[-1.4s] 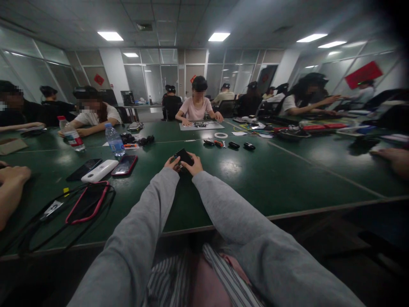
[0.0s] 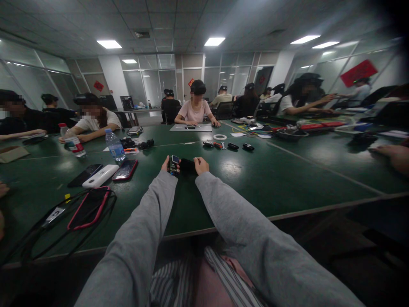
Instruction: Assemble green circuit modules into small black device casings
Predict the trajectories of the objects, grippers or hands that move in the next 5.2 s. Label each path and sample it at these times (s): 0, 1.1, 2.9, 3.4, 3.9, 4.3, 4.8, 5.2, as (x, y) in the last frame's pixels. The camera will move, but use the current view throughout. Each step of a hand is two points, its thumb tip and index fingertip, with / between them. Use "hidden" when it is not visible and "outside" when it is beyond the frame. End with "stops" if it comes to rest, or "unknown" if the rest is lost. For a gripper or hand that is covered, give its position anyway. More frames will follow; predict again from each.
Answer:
green circuit module: (174, 165) hidden hidden (276, 157) (274, 157) (271, 158) (236, 160) (187, 160)
small black device casing: (187, 167) (187, 156) (271, 160) (273, 160) (272, 160) (269, 159) (235, 162) (187, 162)
right hand: (196, 158)/(194, 160) (183, 160)/(185, 148) (273, 157)/(278, 154) (272, 157)/(280, 156) (269, 161)/(280, 157) (268, 162)/(276, 157) (235, 163)/(240, 156) (187, 171)/(186, 160)

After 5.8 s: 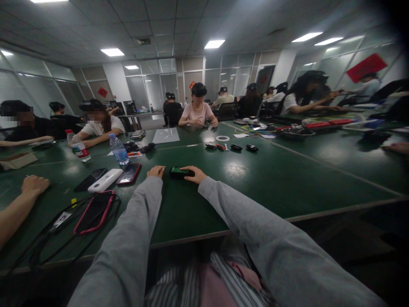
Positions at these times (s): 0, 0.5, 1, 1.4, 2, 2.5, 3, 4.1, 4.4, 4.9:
left hand: (164, 169)/(166, 167) (175, 168)/(174, 165) (174, 168)/(172, 166) (173, 168)/(172, 166) (172, 169)/(172, 165) (173, 171)/(173, 165) (173, 172)/(170, 171) (172, 170)/(171, 170) (174, 169)/(172, 170) (172, 161)/(181, 164)

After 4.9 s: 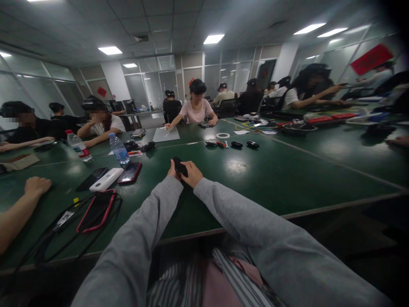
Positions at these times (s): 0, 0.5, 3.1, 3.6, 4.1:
small black device casing: (180, 167) (176, 169) (179, 166) (188, 160) (188, 159)
left hand: (171, 159)/(181, 162) (165, 160)/(180, 162) (170, 158)/(172, 162) (156, 159)/(163, 160) (158, 161)/(169, 160)
right hand: (182, 174)/(181, 163) (178, 171)/(183, 160) (179, 169)/(182, 158) (189, 159)/(191, 156) (189, 158)/(193, 159)

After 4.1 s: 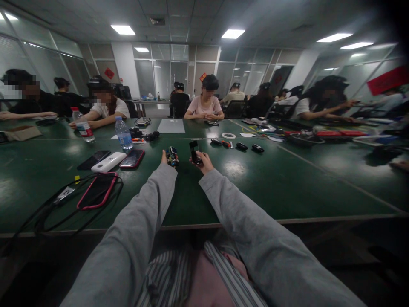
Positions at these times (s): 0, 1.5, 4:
green circuit module: (173, 157) hidden (238, 150)
small black device casing: (195, 153) (197, 159) (238, 152)
right hand: (196, 152)/(199, 153) (188, 162)/(186, 149) (238, 157)/(245, 148)

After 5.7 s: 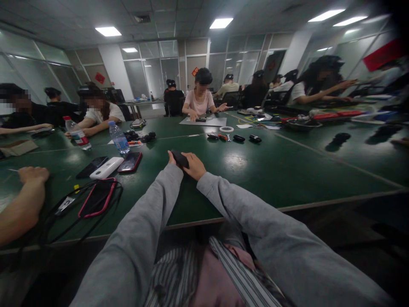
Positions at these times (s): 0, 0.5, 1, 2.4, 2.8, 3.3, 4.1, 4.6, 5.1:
small black device casing: (180, 159) (179, 158) (184, 158) (187, 153) (187, 152) (188, 153) stops
right hand: (184, 166)/(181, 154) (180, 163)/(184, 151) (184, 159)/(186, 150) (191, 154)/(191, 147) (191, 154)/(191, 148) (194, 152)/(193, 147) (198, 152)/(194, 154) (194, 150)/(190, 154) (194, 151)/(189, 156)

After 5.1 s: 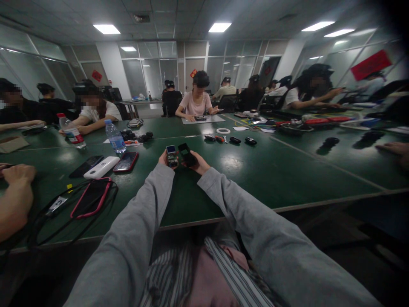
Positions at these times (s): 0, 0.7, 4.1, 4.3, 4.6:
right hand: (191, 152)/(186, 156) (187, 153)/(187, 154) (183, 160)/(186, 147) (188, 165)/(192, 154) (188, 165)/(186, 156)

